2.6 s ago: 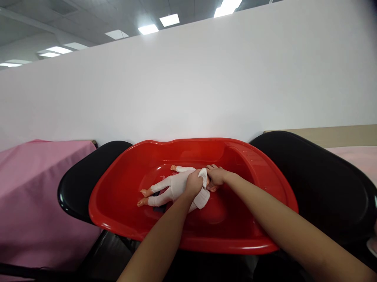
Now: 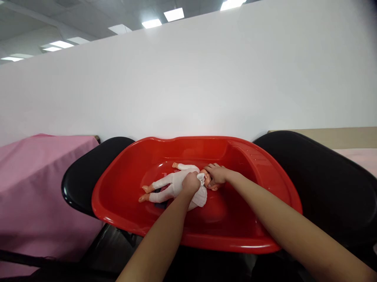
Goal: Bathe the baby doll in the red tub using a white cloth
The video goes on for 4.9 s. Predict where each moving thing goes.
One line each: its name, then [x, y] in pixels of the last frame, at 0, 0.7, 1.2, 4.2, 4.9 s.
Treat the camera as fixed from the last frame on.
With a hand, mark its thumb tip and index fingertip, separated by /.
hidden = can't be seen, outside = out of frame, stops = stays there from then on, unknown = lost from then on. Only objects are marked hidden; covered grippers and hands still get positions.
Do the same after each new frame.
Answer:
left hand: [199, 179]/[199, 179] [193, 179]/[194, 176] [189, 178]/[189, 174] [193, 179]/[195, 176] [195, 174]/[198, 172]

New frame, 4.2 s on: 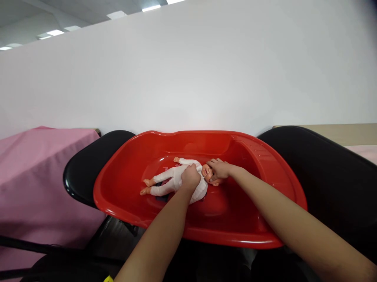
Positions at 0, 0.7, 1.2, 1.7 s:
left hand: [195, 173]/[196, 171] [196, 169]/[199, 167] [203, 174]/[202, 173] [205, 188]/[206, 183]

